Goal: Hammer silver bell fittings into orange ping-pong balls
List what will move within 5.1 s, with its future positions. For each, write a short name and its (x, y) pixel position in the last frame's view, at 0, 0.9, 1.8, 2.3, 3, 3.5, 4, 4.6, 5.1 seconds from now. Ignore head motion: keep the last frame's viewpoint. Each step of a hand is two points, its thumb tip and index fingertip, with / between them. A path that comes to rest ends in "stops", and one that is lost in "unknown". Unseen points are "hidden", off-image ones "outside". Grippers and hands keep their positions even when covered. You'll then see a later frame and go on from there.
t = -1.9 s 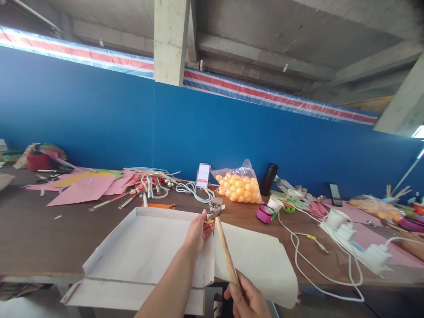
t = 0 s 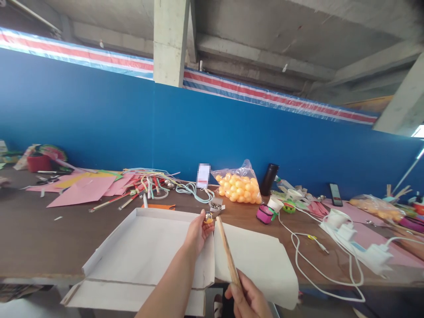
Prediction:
wooden-handled hammer: (226, 247) (250, 237) hidden hidden (250, 240) stops
orange ping-pong ball with silver bell fitting: (209, 220) (209, 219) (210, 220) (210, 220) (207, 219) (206, 218) (198, 214) (200, 215) (195, 214)
shallow white cardboard box: (152, 251) (152, 251) (152, 251) (152, 251) (152, 251) (152, 251) (152, 251) (152, 251) (144, 254)
left hand: (205, 210)/(209, 216) (204, 210)/(208, 215) (206, 211)/(210, 216) (206, 211)/(210, 216) (203, 211)/(207, 216) (202, 211)/(206, 216) (193, 208)/(197, 213) (196, 209)/(200, 214) (188, 208)/(194, 212)
right hand: (233, 282)/(227, 271) (249, 230)/(249, 224) (214, 205)/(215, 201) (215, 198)/(215, 196) (226, 210)/(222, 208) (225, 211)/(223, 208) (209, 228)/(209, 223) (208, 231)/(209, 226) (204, 237)/(198, 227)

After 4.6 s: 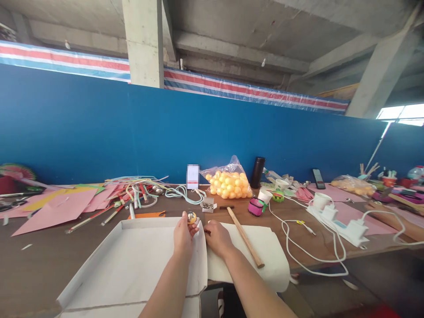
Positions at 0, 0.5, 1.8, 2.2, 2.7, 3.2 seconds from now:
orange ping-pong ball with silver bell fitting: (192, 218) (186, 218) (196, 216) (202, 217) stops
shallow white cardboard box: (142, 262) (131, 270) (145, 263) stops
left hand: (186, 212)/(192, 217) (179, 213)/(186, 215) (190, 211)/(195, 215) (196, 211)/(201, 214) stops
right hand: (202, 233)/(202, 227) (198, 240)/(191, 230) (212, 218)/(212, 216) (219, 214)/(216, 212) (215, 214)/(212, 212) (217, 217)/(213, 215)

